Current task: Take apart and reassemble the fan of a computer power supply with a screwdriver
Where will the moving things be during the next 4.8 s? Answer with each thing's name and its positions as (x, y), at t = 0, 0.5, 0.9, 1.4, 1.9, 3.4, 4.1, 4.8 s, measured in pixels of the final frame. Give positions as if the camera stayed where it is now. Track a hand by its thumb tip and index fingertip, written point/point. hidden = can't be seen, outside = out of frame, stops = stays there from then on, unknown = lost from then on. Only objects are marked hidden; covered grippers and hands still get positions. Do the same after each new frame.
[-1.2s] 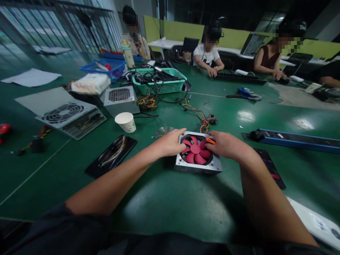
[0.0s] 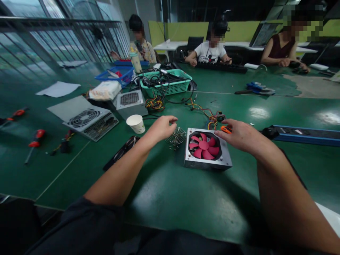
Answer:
orange and black screwdriver: (226, 130) (226, 130) (225, 130) (225, 130) (225, 130) (242, 119) (234, 128) (224, 133)
round wire fan grille: (177, 137) (177, 137) (177, 138) (178, 138) (177, 128) (208, 125) (206, 144) (207, 145)
left hand: (176, 125)/(178, 121) (169, 147)/(173, 145) (169, 142)/(172, 142) (170, 141)/(172, 140) (173, 130)/(173, 130) (194, 126)/(192, 124) (199, 143)/(194, 138) (200, 150)/(201, 144)
right hand: (215, 131)/(222, 124) (214, 131)/(220, 126) (213, 132)/(218, 127) (213, 132)/(219, 128) (214, 132)/(219, 127) (226, 122)/(226, 122) (225, 131)/(230, 134) (218, 138)/(218, 138)

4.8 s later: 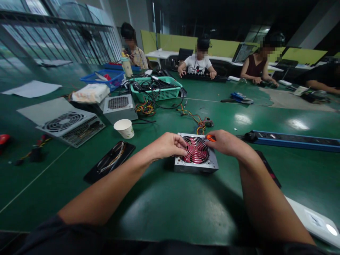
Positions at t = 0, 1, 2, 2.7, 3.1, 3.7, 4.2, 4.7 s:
orange and black screwdriver: (211, 137) (211, 138) (211, 139) (212, 139) (213, 145) (213, 147) (214, 146) (214, 135)
left hand: (188, 154)/(189, 148) (187, 150)/(189, 146) (187, 151)/(177, 148) (185, 152)/(178, 148) (185, 153)/(178, 148) (185, 154)/(178, 148) (185, 154)/(181, 145) (187, 161)/(188, 143)
right hand: (205, 142)/(205, 142) (206, 145)/(209, 144) (206, 145)/(210, 144) (207, 146)/(212, 145) (206, 156)/(209, 152) (208, 161)/(209, 152) (207, 156)/(210, 152) (209, 139)/(210, 141)

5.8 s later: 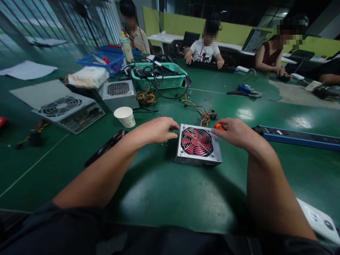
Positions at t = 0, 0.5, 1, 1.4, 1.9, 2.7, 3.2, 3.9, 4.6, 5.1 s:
orange and black screwdriver: (220, 127) (220, 126) (221, 126) (219, 127) (220, 127) (228, 110) (215, 114) (208, 117) (207, 119) (206, 119)
left hand: (176, 137)/(180, 132) (161, 137)/(166, 137) (162, 141)/(166, 138) (163, 139)/(168, 140) (164, 137)/(166, 138) (183, 132)/(182, 131) (186, 135)/(187, 132) (186, 140)/(188, 137) stops
right hand: (212, 130)/(215, 130) (211, 129)/(215, 130) (210, 129)/(215, 130) (210, 129)/(214, 130) (210, 129)/(214, 130) (223, 102)/(228, 90) (215, 113)/(220, 94) (210, 119)/(211, 99) (213, 122)/(211, 100) (213, 122)/(212, 99)

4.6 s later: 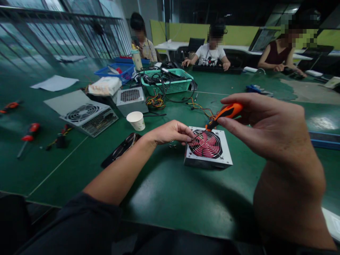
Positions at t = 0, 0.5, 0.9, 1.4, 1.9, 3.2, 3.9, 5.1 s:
orange and black screwdriver: (217, 120) (215, 121) (214, 124) (204, 127) (200, 128) (200, 133) stops
small silver screw: (193, 139) (193, 139) (193, 140) (192, 151) hidden hidden hidden hidden
left hand: (193, 142)/(196, 139) (193, 143)/(196, 141) (194, 144)/(196, 142) (193, 153)/(196, 152) (191, 156)/(194, 156) (191, 154)/(192, 154) unknown
right hand: (223, 123)/(220, 102) (223, 123)/(221, 101) (222, 128)/(216, 108) (205, 127)/(202, 105) (200, 133)/(194, 118) (198, 138)/(185, 118) stops

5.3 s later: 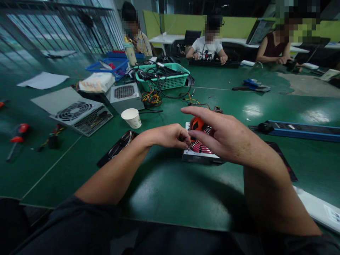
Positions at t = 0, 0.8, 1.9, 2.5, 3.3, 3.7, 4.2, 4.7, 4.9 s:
orange and black screwdriver: (195, 127) (200, 127) (230, 103) (226, 109) (212, 108) (211, 114) (214, 118) (236, 106) (247, 127)
small silver screw: hidden hidden hidden hidden (189, 128) (190, 128) (190, 127) (216, 126) (226, 145)
left hand: (189, 148)/(189, 149) (193, 145)/(198, 143) (177, 133)/(178, 131) (170, 146)/(173, 139) (190, 131)/(193, 123) (193, 130)/(196, 126) stops
right hand: (197, 133)/(182, 110) (200, 133)/(186, 120) (227, 104)/(229, 95) (225, 113)/(224, 106) (211, 109)/(212, 101) (210, 118)/(212, 112) (216, 121)/(214, 118) (231, 110)/(236, 95) (244, 127)/(244, 121)

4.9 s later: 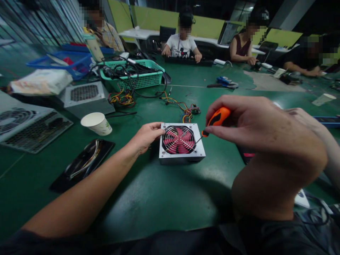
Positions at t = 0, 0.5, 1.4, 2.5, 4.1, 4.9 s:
orange and black screwdriver: (211, 125) (208, 132) (211, 122) (190, 112) (211, 152) (204, 139)
small silver screw: (194, 146) (196, 151) (194, 141) (166, 129) (193, 151) (193, 151)
left hand: (169, 132)/(171, 126) (170, 132)/(170, 126) (170, 132)/(170, 126) (170, 132)/(171, 125) (170, 131)/(171, 126) (147, 139)/(151, 139)
right hand: (208, 126)/(208, 120) (204, 138)/(202, 135) (207, 123)/(208, 109) (189, 117)/(189, 111) (211, 158)/(202, 165) (201, 145)/(198, 141)

